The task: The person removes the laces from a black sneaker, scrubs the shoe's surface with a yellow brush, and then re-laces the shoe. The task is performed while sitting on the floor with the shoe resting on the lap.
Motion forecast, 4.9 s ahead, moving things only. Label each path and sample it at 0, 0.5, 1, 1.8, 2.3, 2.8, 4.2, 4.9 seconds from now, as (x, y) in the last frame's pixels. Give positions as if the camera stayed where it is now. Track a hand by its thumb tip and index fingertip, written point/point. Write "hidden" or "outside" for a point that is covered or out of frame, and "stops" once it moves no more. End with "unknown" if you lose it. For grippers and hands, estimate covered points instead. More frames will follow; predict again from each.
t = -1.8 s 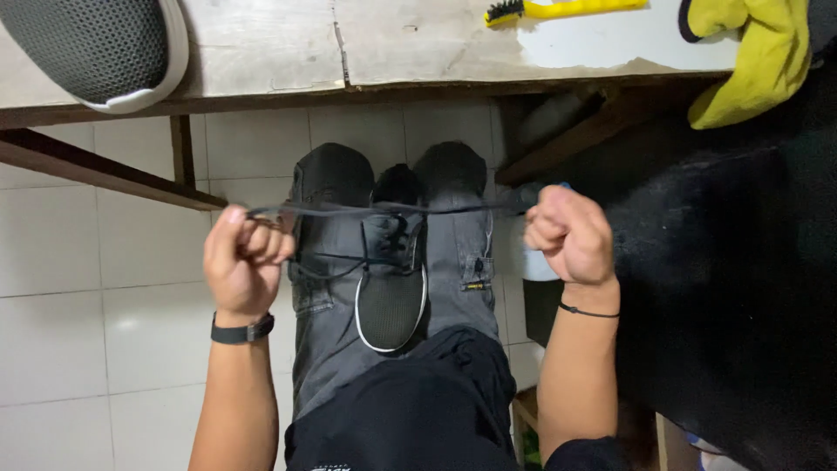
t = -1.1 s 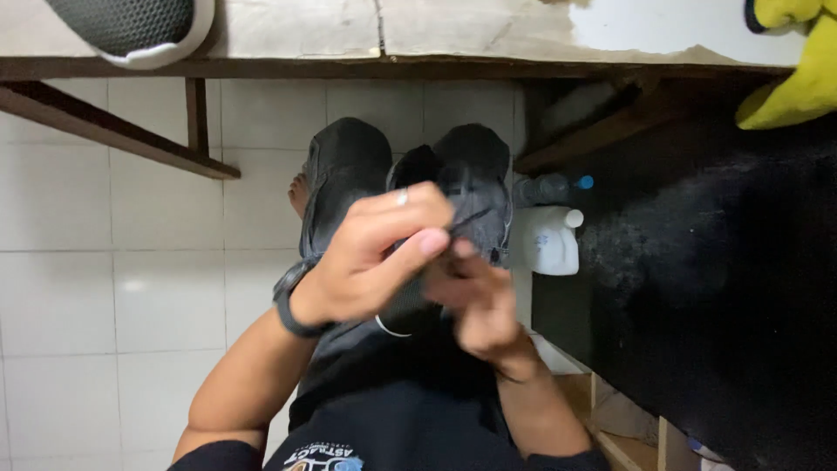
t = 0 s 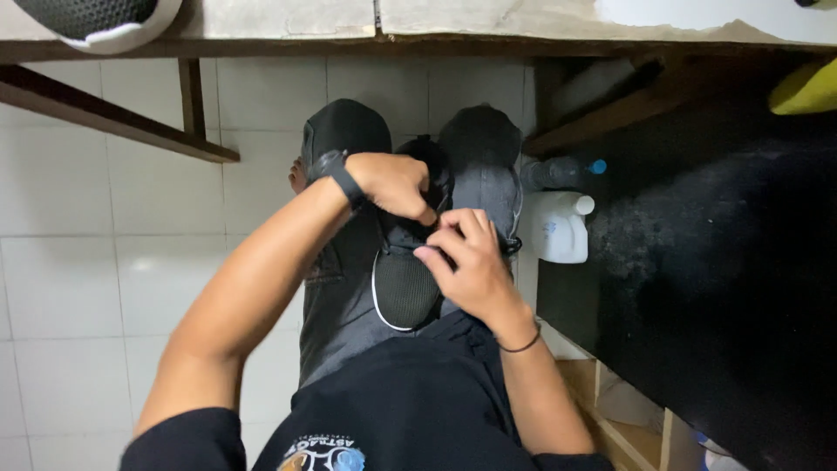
black mesh sneaker with white sole: (411, 238) (419, 216) (370, 164) (370, 155) (376, 166) (385, 177) (408, 246) (403, 243)
black shoelace: (434, 241) (575, 286) (516, 257) (401, 200) (395, 204) (412, 201) (437, 243) (433, 252)
left hand: (440, 225)/(424, 207) (362, 199)/(380, 215) (334, 203)/(344, 174) (356, 196)/(361, 170) (367, 200)/(381, 186) (382, 212)/(403, 211) (429, 206)/(416, 221) (412, 233)/(385, 233)
right hand: (422, 250)/(434, 252) (825, 344)/(784, 350) unknown

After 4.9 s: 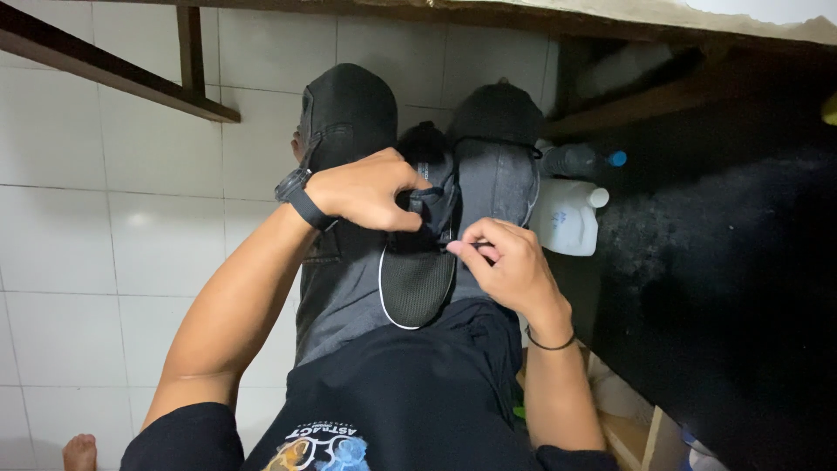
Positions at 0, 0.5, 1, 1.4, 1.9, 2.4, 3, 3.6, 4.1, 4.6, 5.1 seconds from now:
black shoelace: (449, 243) (448, 232) (445, 247) (454, 236) (550, 268) (603, 331) (581, 335) (588, 334) (613, 390) (511, 265) (472, 227)
left hand: (428, 222)/(400, 219) (432, 207)/(407, 215) (426, 196)/(417, 210) (411, 223)/(423, 213) (454, 229)/(431, 201) (482, 231)/(456, 227) (434, 221)/(416, 218) (520, 317)/(509, 312) (573, 293)/(533, 302) (387, 275)/(358, 295) (415, 222)/(409, 216)
right hand: (452, 244)/(466, 249) (455, 214)/(465, 226) (463, 254)/(469, 265) (494, 227)/(501, 255) (716, 284)/(685, 315) (824, 408)/(752, 419) (751, 386)/(696, 398) (714, 409)/(670, 416) outside (707, 238)/(681, 279) (504, 237)/(505, 222)

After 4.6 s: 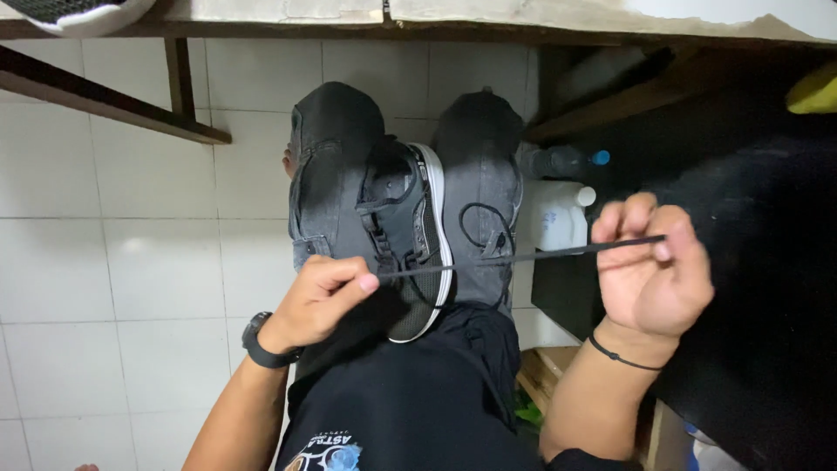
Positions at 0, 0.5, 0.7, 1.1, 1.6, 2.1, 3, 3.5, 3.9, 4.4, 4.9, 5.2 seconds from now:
black shoelace: (497, 260) (458, 227) (433, 229) (438, 235) (434, 241) (435, 239) (439, 243) (431, 239) (433, 251) (436, 254) (431, 252) (396, 231)
left hand: (377, 279)/(351, 300) (403, 226)/(397, 220) (405, 234)/(413, 227) (396, 225)/(412, 229) (410, 227)/(422, 227) (423, 237)/(423, 232) (424, 239)/(419, 240) (421, 238)/(415, 236) (425, 240)/(417, 242) (429, 249)/(429, 240) (416, 241)/(412, 239) (254, 197)/(262, 208)
right hand: (681, 222)/(660, 263) (489, 234)/(489, 220) (440, 227)/(436, 226) (443, 238)/(442, 231) (444, 236)/(441, 234) (447, 232)/(449, 239) (448, 241)/(444, 238) (433, 253)/(435, 254) (448, 246)/(446, 249) stops

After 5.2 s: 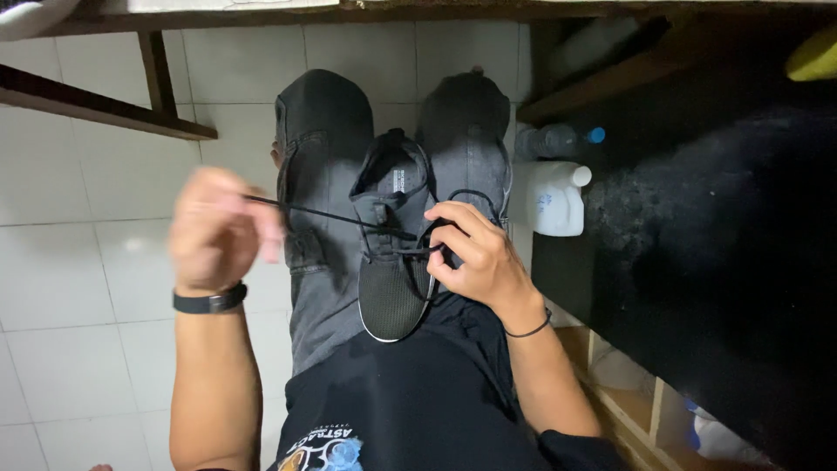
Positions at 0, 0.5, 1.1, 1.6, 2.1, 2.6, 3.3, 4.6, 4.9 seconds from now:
black shoelace: (379, 229) (413, 253) (383, 235) (369, 246) (497, 254) (423, 251) (484, 286) (443, 265) (411, 245)
left hand: (228, 202)/(238, 213) (381, 230)/(381, 203) (333, 221)/(324, 226) (308, 248)/(313, 272) (374, 209)/(391, 178) (395, 216)/(381, 221) (391, 281)/(384, 289) (384, 227)/(383, 176) (400, 230)/(379, 234)
right hand: (438, 243)/(434, 246) (430, 247)/(429, 247) (422, 246)/(419, 246) (406, 244)/(407, 235) (699, 266)/(658, 269) (392, 279)/(410, 278) (620, 315)/(591, 308) (488, 237)/(484, 230) (415, 247)/(409, 245)

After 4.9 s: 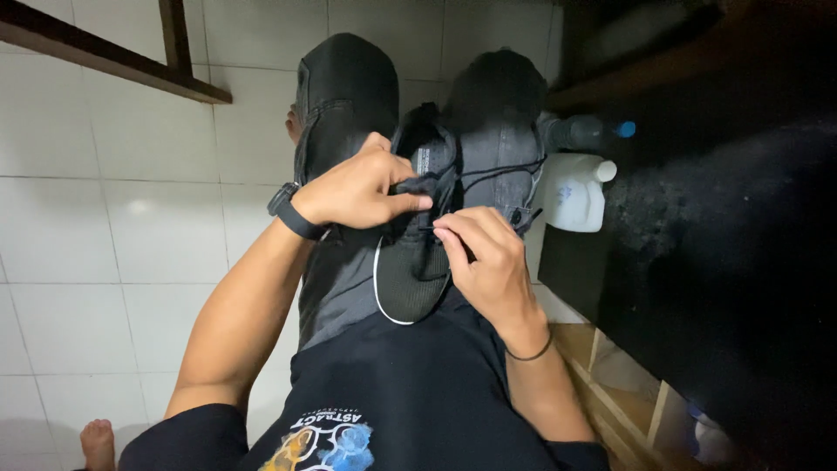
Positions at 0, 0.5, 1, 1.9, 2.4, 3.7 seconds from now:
black mesh sneaker with white sole: (417, 220) (402, 195) (393, 195) (389, 190) (373, 109) (384, 136)
black shoelace: (438, 225) (442, 212) (422, 212) (403, 212) (429, 189) (414, 192)
left hand: (425, 209)/(403, 211) (413, 186)/(375, 215) (408, 192)/(376, 217) (395, 201)/(377, 229) (330, 175)/(345, 142) (380, 214)/(372, 187)
right hand: (442, 227)/(436, 224) (451, 211)/(446, 207) (427, 210)/(416, 213) (394, 245)/(398, 238) (482, 239)/(489, 240) (427, 206)/(421, 214)

